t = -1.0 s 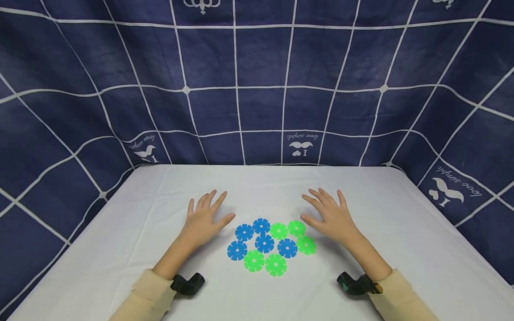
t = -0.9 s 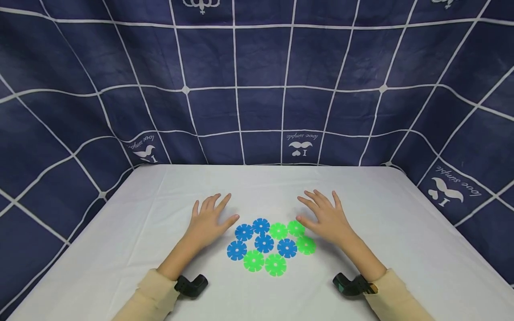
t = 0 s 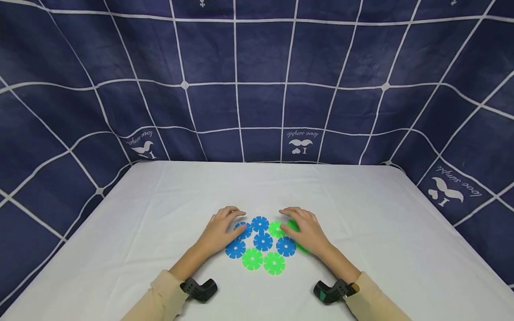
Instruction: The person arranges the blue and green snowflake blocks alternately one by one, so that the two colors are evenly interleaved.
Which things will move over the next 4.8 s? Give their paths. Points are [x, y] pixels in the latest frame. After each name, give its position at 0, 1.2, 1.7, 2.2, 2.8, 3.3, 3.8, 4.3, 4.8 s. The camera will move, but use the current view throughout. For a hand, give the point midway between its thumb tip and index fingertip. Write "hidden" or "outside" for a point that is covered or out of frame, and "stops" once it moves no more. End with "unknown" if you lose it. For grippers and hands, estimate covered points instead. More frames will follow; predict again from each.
blue snowflake block: [243, 230] [242, 227] [236, 223] [213, 214] [206, 216] stops
green snowflake block: [277, 229] [279, 229] [277, 230] [277, 233] [277, 234] [277, 234] [277, 234] [265, 218] [231, 213]
left hand: [242, 223] [243, 229] [236, 219] [212, 211] [204, 215] [204, 214] [206, 217] stops
right hand: [278, 221] [275, 230] [273, 231] [272, 234] [272, 235] [272, 235] [272, 234] [260, 216] [227, 212]

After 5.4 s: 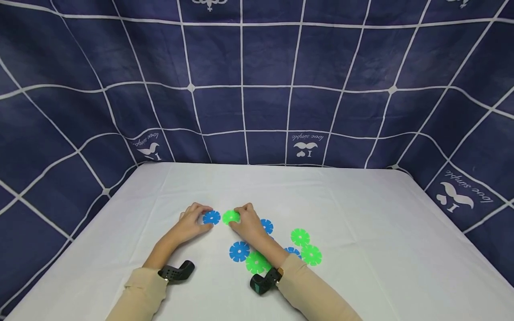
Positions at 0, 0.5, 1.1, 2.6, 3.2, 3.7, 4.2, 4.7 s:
blue snowflake block: [264, 226] [264, 226] [264, 226] [264, 226] [261, 230] [261, 224] [252, 215] [249, 217]
right hand: [228, 218] [226, 219] [228, 217] [263, 229] [259, 230] [258, 221] [247, 212] [243, 219]

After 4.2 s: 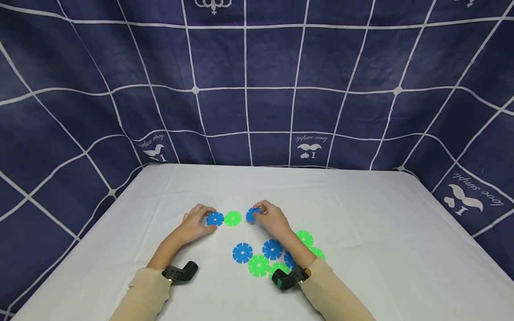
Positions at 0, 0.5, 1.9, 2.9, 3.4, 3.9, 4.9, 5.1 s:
right hand: [250, 214] [246, 220] [244, 219] [245, 215] [275, 223] [301, 237] [298, 240] [296, 239]

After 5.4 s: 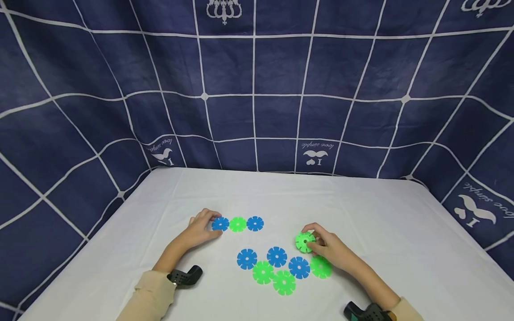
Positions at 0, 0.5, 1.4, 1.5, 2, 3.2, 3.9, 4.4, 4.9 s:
green snowflake block: [305, 242] [298, 230] [277, 223] [276, 223] stops
right hand: [302, 242] [296, 234] [272, 224] [272, 226] [271, 230] [270, 230] [261, 229] [242, 258] [243, 261]

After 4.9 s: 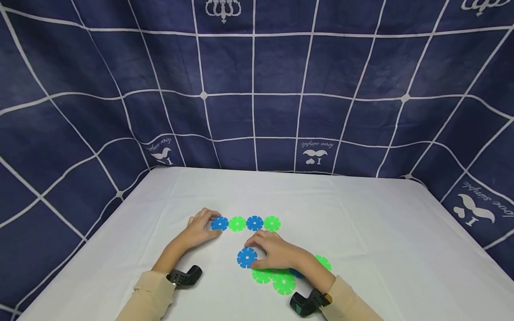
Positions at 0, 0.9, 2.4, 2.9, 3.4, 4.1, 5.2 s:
blue snowflake block: [247, 258] [248, 251] [293, 222] stops
right hand: [243, 261] [243, 250] [292, 220] [288, 224] [286, 224] [286, 224] [279, 219]

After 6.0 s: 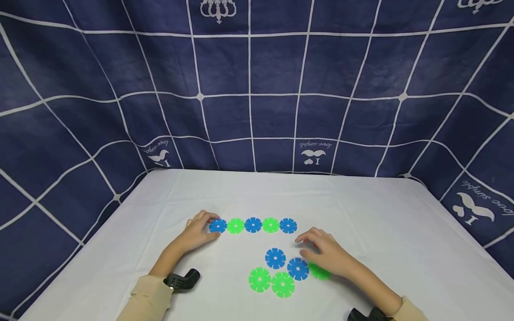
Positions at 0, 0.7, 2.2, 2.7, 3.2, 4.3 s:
green snowflake block: [320, 267] [320, 267] [317, 263] [317, 259] [318, 251] [309, 221]
right hand: [296, 252] [309, 270] [309, 268] [309, 263] [311, 253] [306, 222]

